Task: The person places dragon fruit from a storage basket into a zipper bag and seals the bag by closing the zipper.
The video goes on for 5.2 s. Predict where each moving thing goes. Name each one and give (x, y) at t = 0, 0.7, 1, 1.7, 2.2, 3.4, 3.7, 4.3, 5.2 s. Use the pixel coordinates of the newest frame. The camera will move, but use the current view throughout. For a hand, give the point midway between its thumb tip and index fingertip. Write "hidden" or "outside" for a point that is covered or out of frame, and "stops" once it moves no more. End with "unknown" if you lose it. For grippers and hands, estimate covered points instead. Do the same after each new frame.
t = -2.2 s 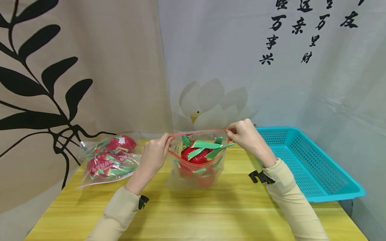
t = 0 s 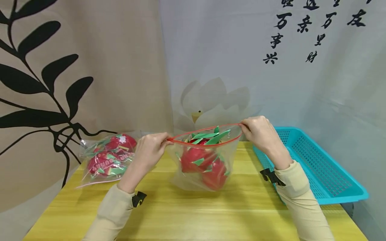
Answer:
clear zipper bag with red zip, holding dragon fruit: (203, 159) (198, 161) (200, 162) (198, 163) (199, 163) (199, 162) (198, 163) (197, 166) (197, 166)
left hand: (169, 141) (176, 140) (171, 140) (172, 143) (168, 138) (173, 136) (174, 138) (179, 140) (179, 140)
right hand: (236, 130) (228, 135) (233, 135) (223, 147) (233, 138) (233, 137) (232, 141) (195, 149) (194, 155)

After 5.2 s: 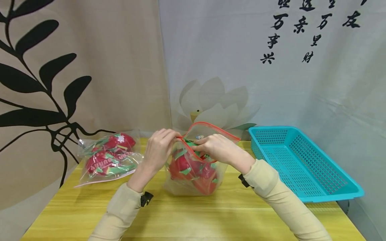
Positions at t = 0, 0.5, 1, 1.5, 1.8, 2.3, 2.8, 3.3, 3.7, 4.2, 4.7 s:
clear zipper bag with red zip, holding dragon fruit: (195, 165) (194, 165) (192, 166) (193, 165) (196, 155) (199, 151) (199, 152) (197, 152) (192, 149) (190, 147) (187, 149)
left hand: (178, 139) (181, 138) (177, 139) (179, 137) (183, 131) (181, 142) (179, 142) (185, 141) (179, 132) (173, 129) (165, 128)
right hand: (193, 153) (198, 157) (186, 154) (187, 154) (192, 144) (191, 145) (182, 154) (183, 151) (195, 154) (213, 161) (226, 143)

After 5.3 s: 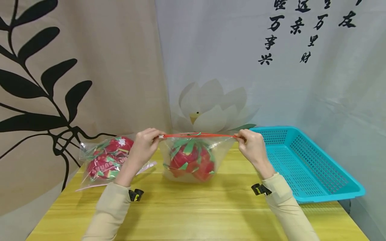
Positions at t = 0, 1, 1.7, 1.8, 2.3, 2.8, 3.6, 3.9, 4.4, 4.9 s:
clear zipper bag with red zip, holding dragon fruit: (193, 157) (195, 157) (196, 145) (198, 139) (200, 156) (205, 190) (208, 195) (207, 193) (206, 192) (207, 178)
left hand: (161, 136) (165, 141) (165, 124) (166, 123) (168, 162) (177, 218) (189, 225) (183, 223) (179, 219) (185, 185)
right hand: (233, 137) (227, 133) (226, 117) (228, 115) (238, 147) (246, 189) unknown

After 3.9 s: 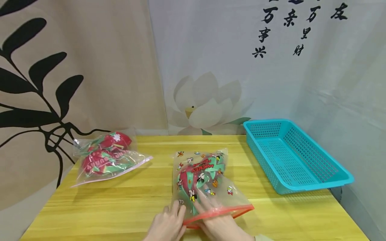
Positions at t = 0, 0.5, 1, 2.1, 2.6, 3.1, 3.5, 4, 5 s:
clear zipper bag with red zip, holding dragon fruit: (204, 185) (203, 184) (203, 171) (207, 163) (208, 162) (207, 154) (205, 151) (211, 150) (210, 151)
left hand: (180, 216) (176, 212) (181, 179) (185, 168) (176, 168) (169, 158) (174, 151) (179, 153) (175, 151)
right hand: (191, 209) (189, 197) (190, 185) (205, 173) (240, 166) (241, 153) (229, 142) (180, 153) (182, 151)

